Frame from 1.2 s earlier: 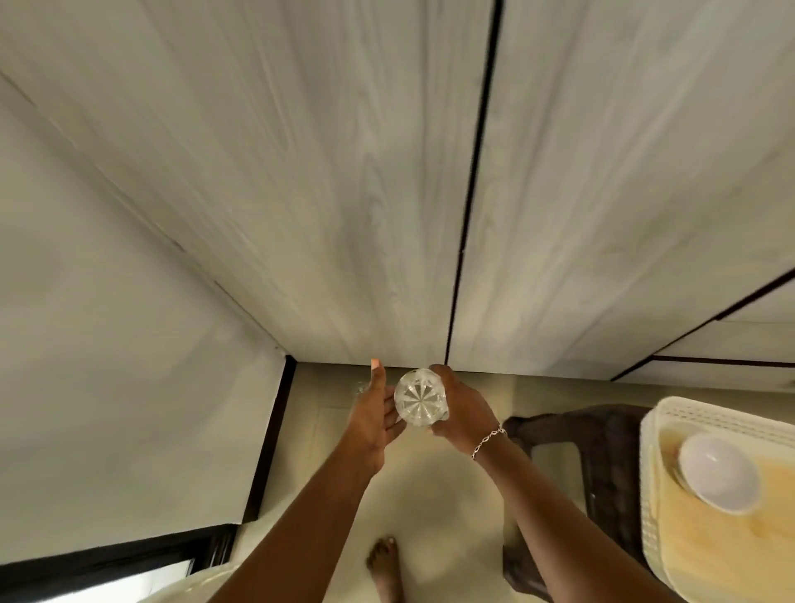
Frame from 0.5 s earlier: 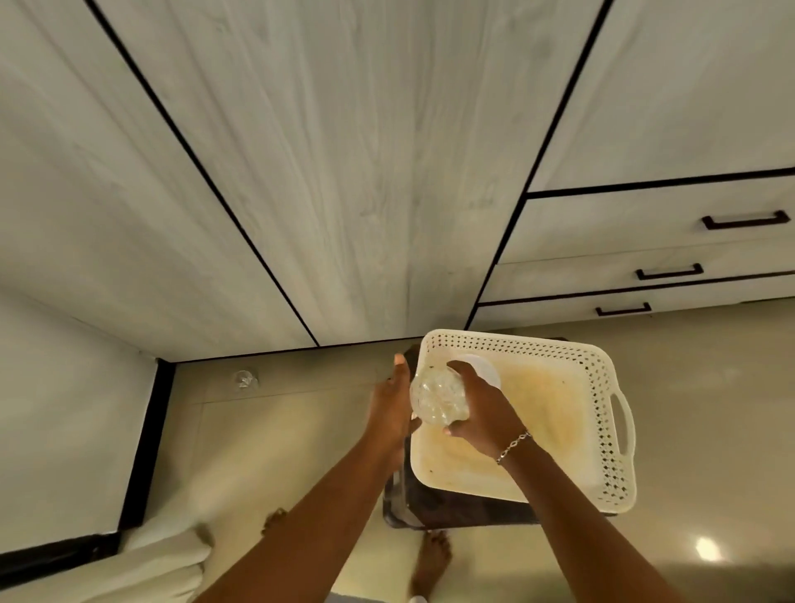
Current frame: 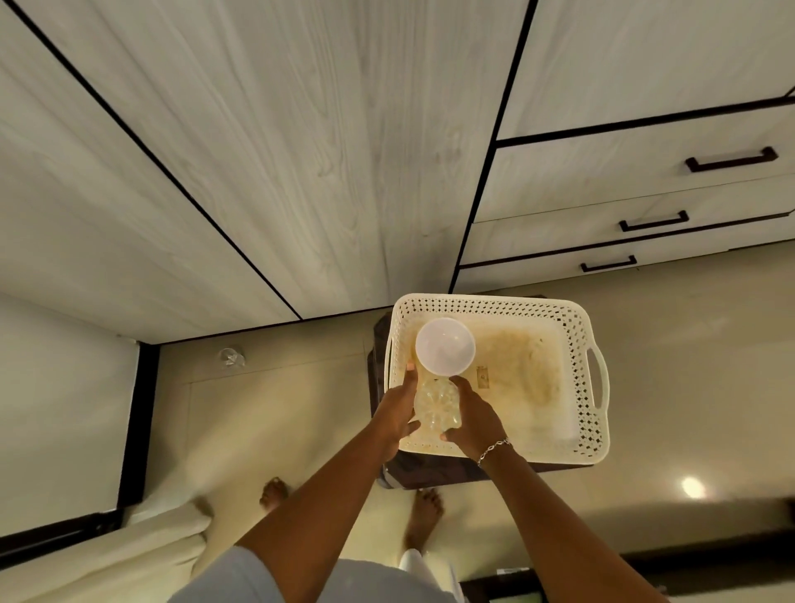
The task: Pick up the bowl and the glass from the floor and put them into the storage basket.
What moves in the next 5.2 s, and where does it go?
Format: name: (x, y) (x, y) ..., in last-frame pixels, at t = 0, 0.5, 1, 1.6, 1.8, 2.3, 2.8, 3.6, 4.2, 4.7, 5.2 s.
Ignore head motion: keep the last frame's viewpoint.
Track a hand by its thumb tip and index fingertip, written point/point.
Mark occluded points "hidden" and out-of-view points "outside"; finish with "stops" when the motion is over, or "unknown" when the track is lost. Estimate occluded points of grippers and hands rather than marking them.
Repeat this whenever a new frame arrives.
clear cut-glass cup: (231, 358) (231, 358) (231, 358) (231, 358) (231, 358) (231, 358) (230, 361) (106, 312) (88, 254) (307, 281) (505, 313)
left hand: (416, 361)/(419, 381) (424, 372)/(432, 385) (416, 396)/(395, 353) (162, 375)/(147, 347) (117, 366)/(107, 352) (159, 361)/(172, 362) (200, 361)/(226, 357) (45, 312)/(102, 308) outside/(79, 250) (237, 219)/(299, 274) (461, 255)/(482, 304)
right hand: (440, 436)/(451, 375) (439, 435)/(452, 382) (430, 426)/(435, 361) (209, 376)/(225, 336) (178, 366)/(194, 334) (232, 363)/(229, 349) (240, 361)/(236, 358) (112, 313)/(111, 303) (113, 283)/(105, 248) (327, 298)/(308, 271) (530, 337)/(513, 307)

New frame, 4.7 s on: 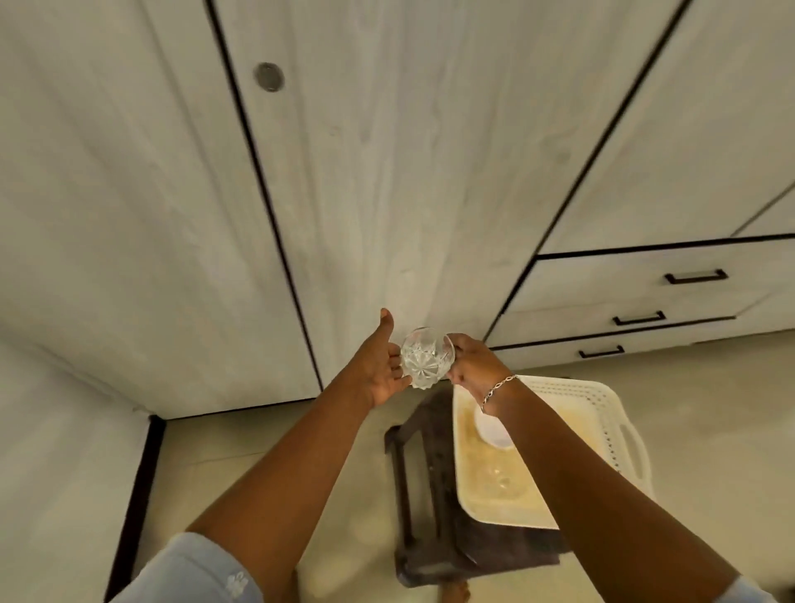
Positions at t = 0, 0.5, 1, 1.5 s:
clear cut-glass cup: (426, 358) (574, 391) (570, 443) (561, 452)
left hand: (389, 307)/(414, 352) (547, 342)/(553, 382) (563, 403)/(559, 430) (558, 414)/(550, 436)
right hand: (448, 373)/(430, 350) (598, 412)/(581, 386) (594, 468)/(578, 438) (585, 473)/(569, 450)

